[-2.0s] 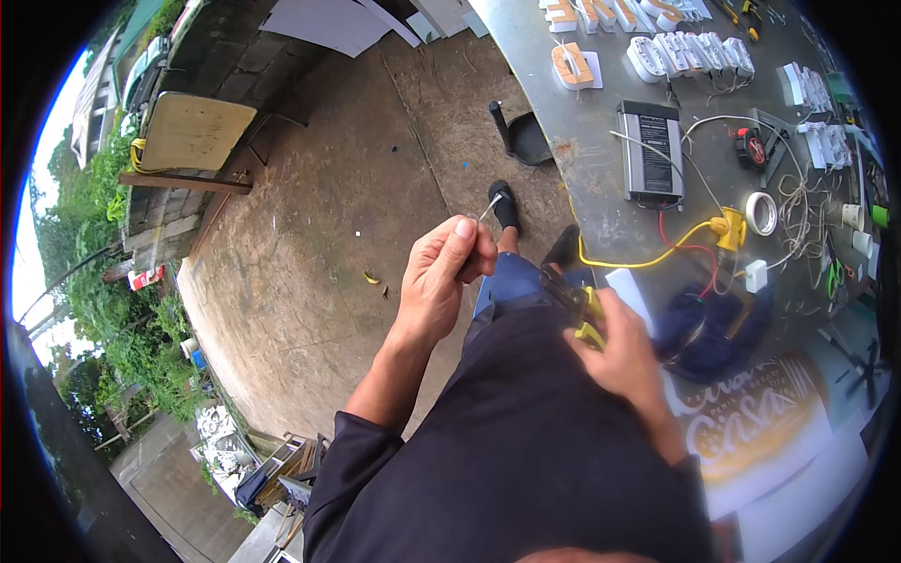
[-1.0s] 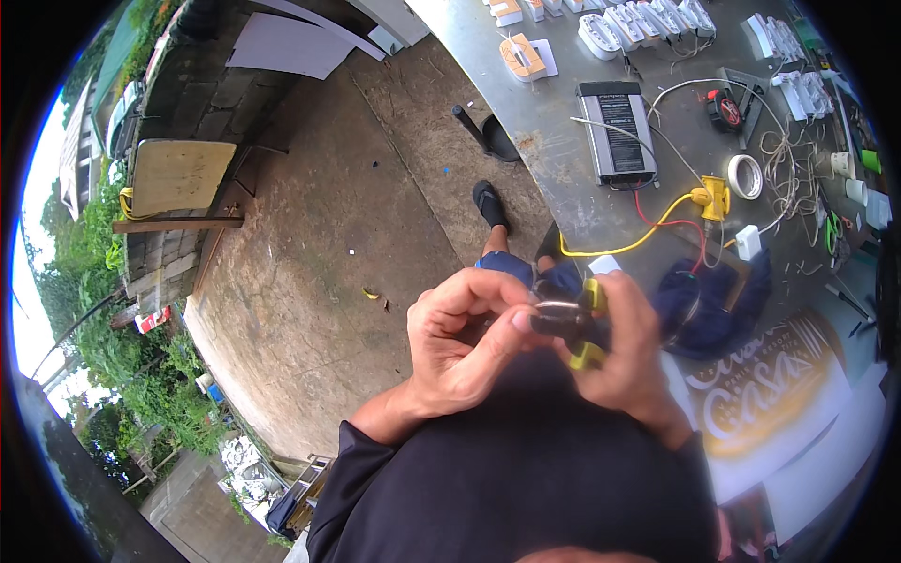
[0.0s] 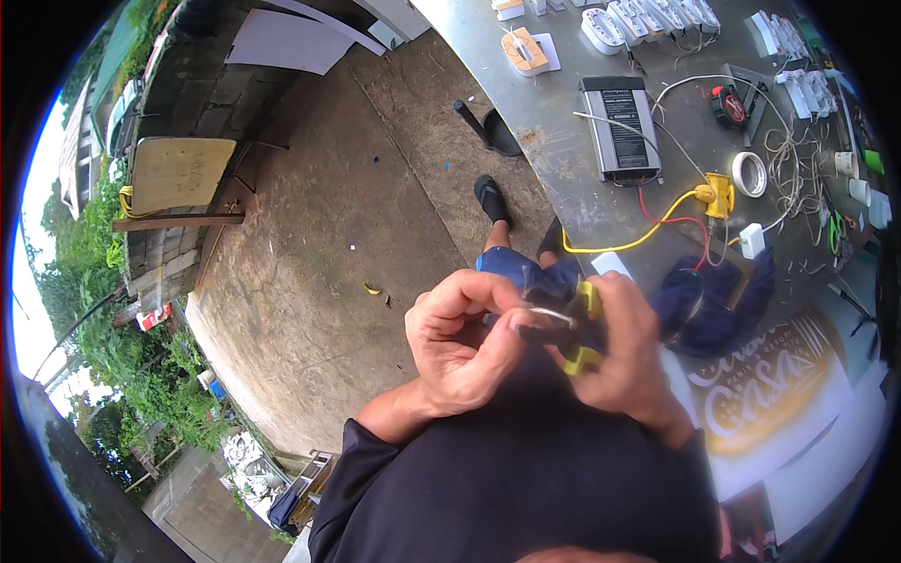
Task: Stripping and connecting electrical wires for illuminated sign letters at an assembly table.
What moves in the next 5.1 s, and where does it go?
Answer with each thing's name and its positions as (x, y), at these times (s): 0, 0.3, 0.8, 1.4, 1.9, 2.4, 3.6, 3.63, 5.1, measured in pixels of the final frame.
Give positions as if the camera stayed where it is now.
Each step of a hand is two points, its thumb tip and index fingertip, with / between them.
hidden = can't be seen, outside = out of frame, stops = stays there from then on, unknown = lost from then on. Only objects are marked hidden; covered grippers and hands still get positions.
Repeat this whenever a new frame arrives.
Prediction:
yellow-handled wire stripper: (574, 325) (563, 327) (562, 321) (561, 316) (559, 314) (555, 312) (530, 368) (530, 368) (557, 267)
short white two-strand wire: (531, 311) (534, 309) (536, 300) (534, 296) (532, 295) (520, 295) (471, 363) (470, 362) (424, 265)
left hand: (516, 310)/(512, 301) (525, 307)/(515, 299) (524, 302)/(519, 302) (521, 300)/(513, 296) (514, 301)/(512, 296) (512, 296)/(518, 296) (465, 370)/(447, 387) (466, 368)/(445, 386) (426, 292)/(439, 304)
right hand: (568, 344)/(582, 288) (541, 351)/(558, 306) (540, 353)/(539, 310) (540, 347)/(547, 307) (540, 346)/(548, 309) (551, 335)/(555, 308) (525, 373)/(536, 349) (525, 373)/(536, 348) (549, 306)/(567, 227)

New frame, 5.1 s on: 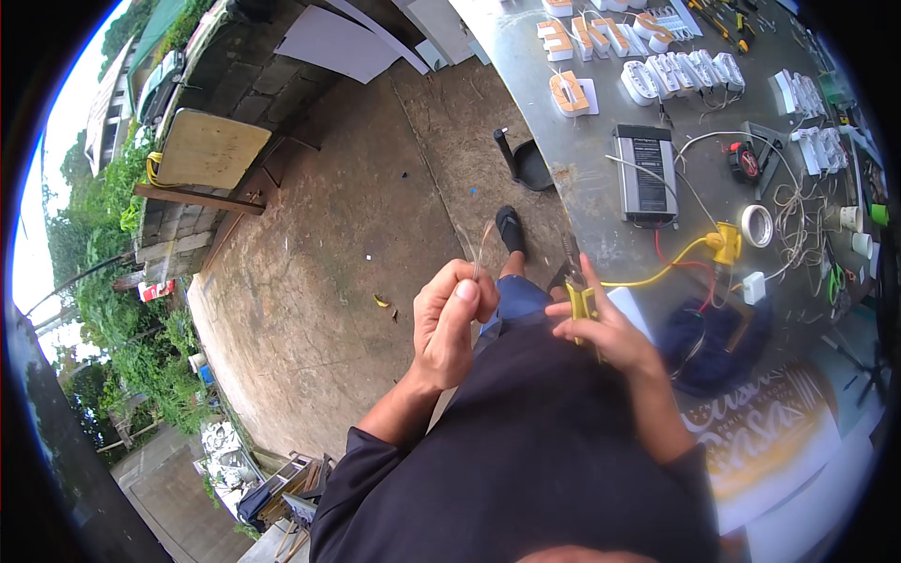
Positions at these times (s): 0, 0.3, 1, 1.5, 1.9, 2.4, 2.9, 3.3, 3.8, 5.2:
yellow-handled wire stripper: (579, 293) (587, 289) (643, 288) (609, 344) (626, 315) (601, 324) (596, 333) (595, 329) (596, 321) (583, 325)
short white two-strand wire: (477, 265) (496, 247) (566, 297) (569, 296) (552, 287) (560, 289) (553, 298) (552, 296) (570, 291) (560, 296)
left hand: (478, 287)/(483, 302) (502, 258)/(520, 249) (538, 334)/(580, 328) (550, 291)/(561, 265) (548, 254)/(554, 252) (556, 298)/(552, 291) (551, 303)/(545, 309) (557, 300)/(549, 309) (559, 296)/(557, 299) (558, 305)/(558, 306)
right hand: (568, 326)/(590, 258) (584, 332)/(555, 283) (650, 355)/(586, 268) (612, 371)/(574, 298) (606, 355)/(614, 267) (584, 347)/(605, 293) (581, 349)/(605, 290) (581, 345)/(602, 288) (581, 346)/(583, 310) (577, 354)/(582, 321)

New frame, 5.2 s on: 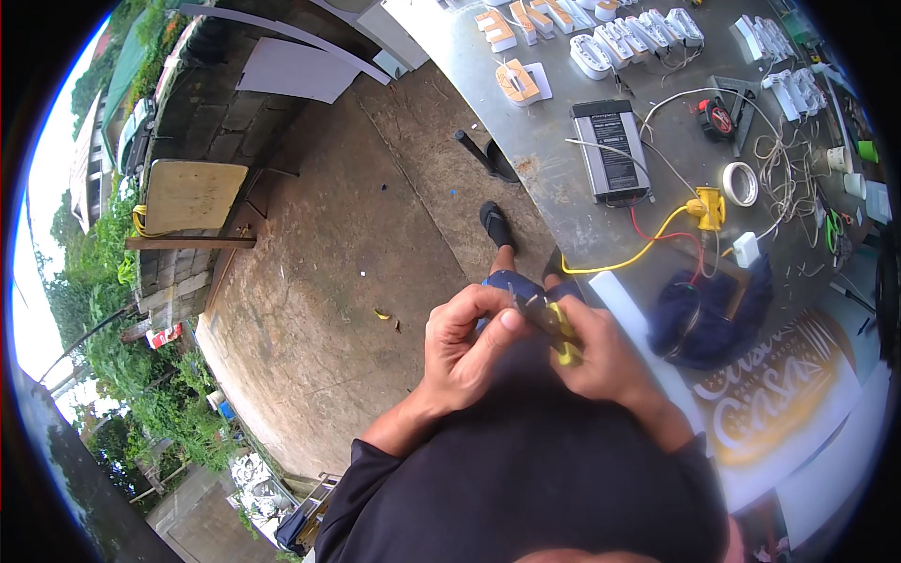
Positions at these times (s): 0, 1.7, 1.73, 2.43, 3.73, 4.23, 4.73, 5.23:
yellow-handled wire stripper: (555, 324) (525, 357) (527, 355) (546, 355) (605, 314) (643, 303) (652, 296) (634, 285)
short white two-strand wire: (515, 303) (423, 303) (419, 301) (451, 275) (532, 296) (567, 303) (573, 300) (555, 290)
left hand: (514, 312)/(515, 313) (476, 334)/(424, 336) (471, 329)/(420, 333) (447, 271)/(463, 268) (529, 301)/(522, 292) (555, 308)/(550, 303) (570, 304)/(569, 305) (550, 293)/(543, 295)
right hand: (553, 353)/(552, 320) (533, 379)/(538, 341) (532, 379)/(536, 339) (529, 390)/(535, 336) (567, 345)/(582, 302) (573, 302)/(601, 272) (585, 295)/(609, 267) (577, 305)/(597, 269)

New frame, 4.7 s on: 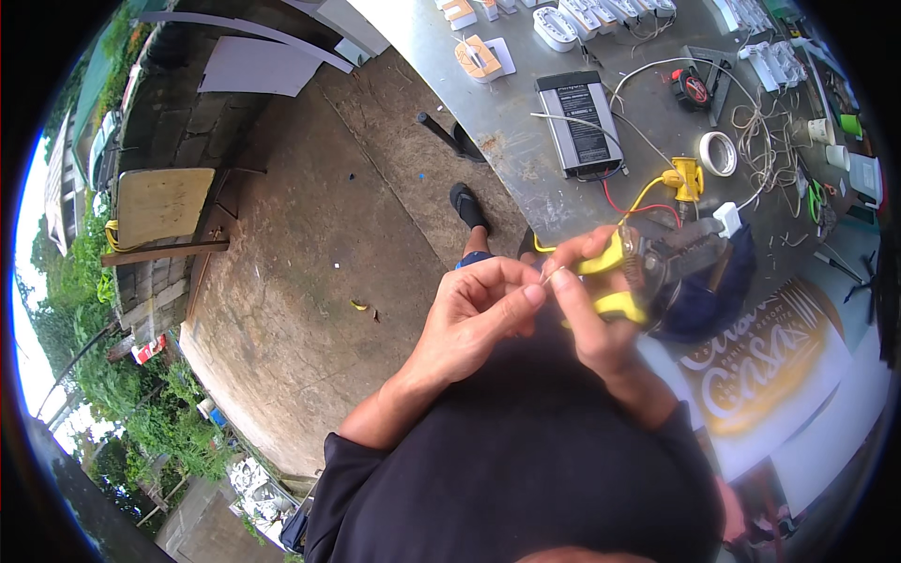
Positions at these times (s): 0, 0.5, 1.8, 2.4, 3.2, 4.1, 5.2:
yellow-handled wire stripper: (631, 274) (610, 263) (538, 310) (541, 302) (537, 297) (537, 293) (539, 308)
short white two-strand wire: (543, 283) (523, 273) (494, 286) (503, 279) (502, 273) (501, 270) (497, 288)
left hand: (540, 287)/(540, 288) (518, 276)/(511, 279) (487, 288)/(478, 283) (494, 288)/(489, 280) (499, 279)/(489, 279) (494, 277)/(488, 276) (494, 293)/(503, 300)
right hand: (557, 276)/(581, 246) (549, 288)/(568, 248) (528, 328)/(544, 279) (534, 321)/(529, 277) (528, 324)/(530, 278) (530, 317)/(521, 269) (533, 334)/(530, 289)

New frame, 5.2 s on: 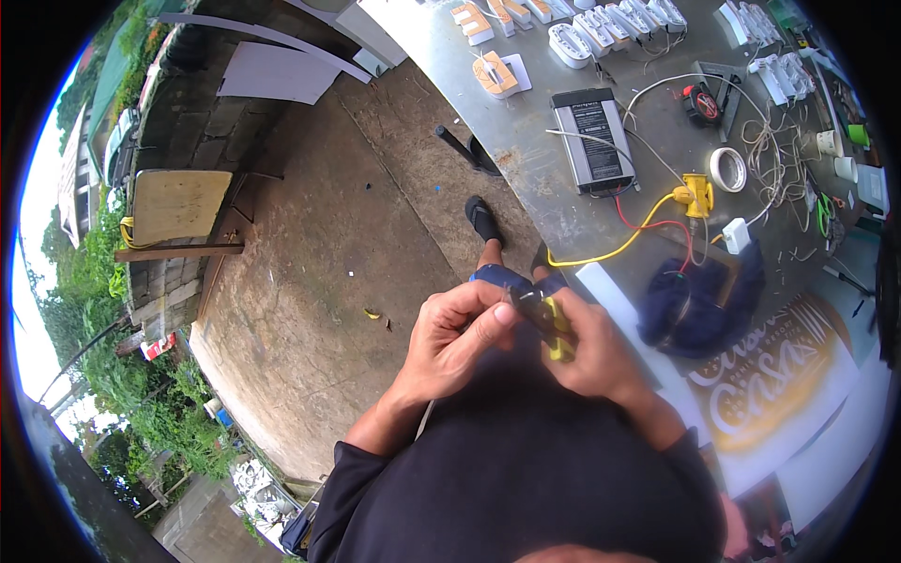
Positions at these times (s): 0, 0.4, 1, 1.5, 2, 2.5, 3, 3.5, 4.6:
yellow-handled wire stripper: (550, 321) (548, 353) (532, 388) (529, 367) (540, 322) (628, 270) (646, 281) stops
short white two-strand wire: (511, 300) (507, 341) (474, 390) (371, 322) (363, 223) (549, 306) (608, 314) (623, 290) (518, 246)
left hand: (508, 304)/(517, 312) (500, 341)/(500, 361) (480, 397)/(442, 412) (454, 370)/(384, 361) (423, 250)/(381, 269) (547, 323)/(558, 316) (615, 328)/(607, 320) (614, 298)/(617, 287) (536, 270)/(534, 267)
right hand: (545, 346)/(543, 302) (544, 371)/(551, 346) (533, 394)/(535, 373) (529, 384)/(541, 359) (538, 349)/(554, 305) (615, 287)/(648, 264) (625, 294)/(657, 267) (631, 299)/(640, 293) (572, 311)/(557, 299)

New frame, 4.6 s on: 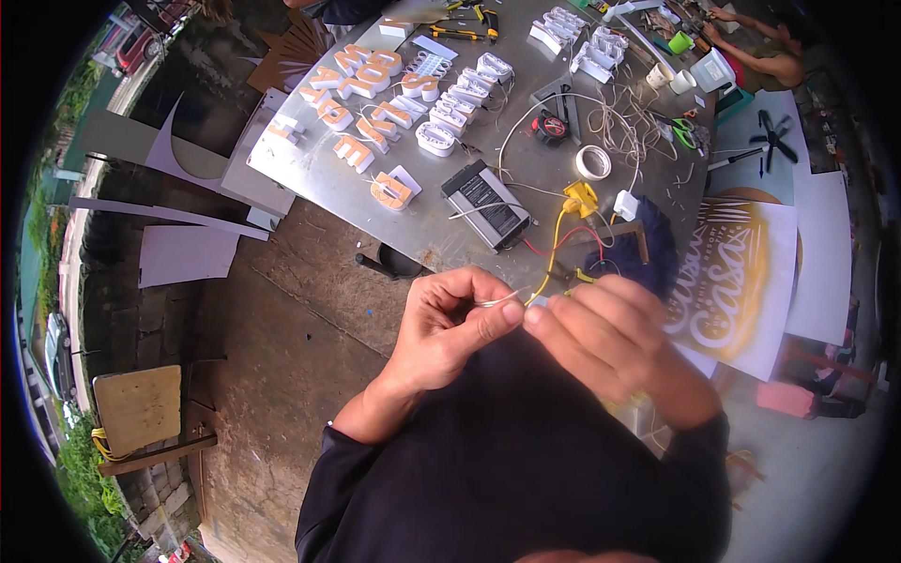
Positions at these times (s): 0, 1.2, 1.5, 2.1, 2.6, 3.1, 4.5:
short white two-strand wire: (498, 300) (493, 325) (461, 316) (473, 320) (456, 314) (471, 315) (487, 308)
left hand: (517, 307)/(513, 307) (490, 321)/(489, 309) (480, 322)/(474, 311) (488, 329)/(484, 318) (478, 325)/(470, 318) (484, 316)/(480, 304) (486, 313)/(480, 306)
right hand: (551, 316)/(539, 313) (512, 317)/(521, 316) (514, 316)/(509, 306) (505, 323)/(511, 307) (515, 322)/(521, 294) (501, 313)/(506, 304) (504, 324)/(498, 325)

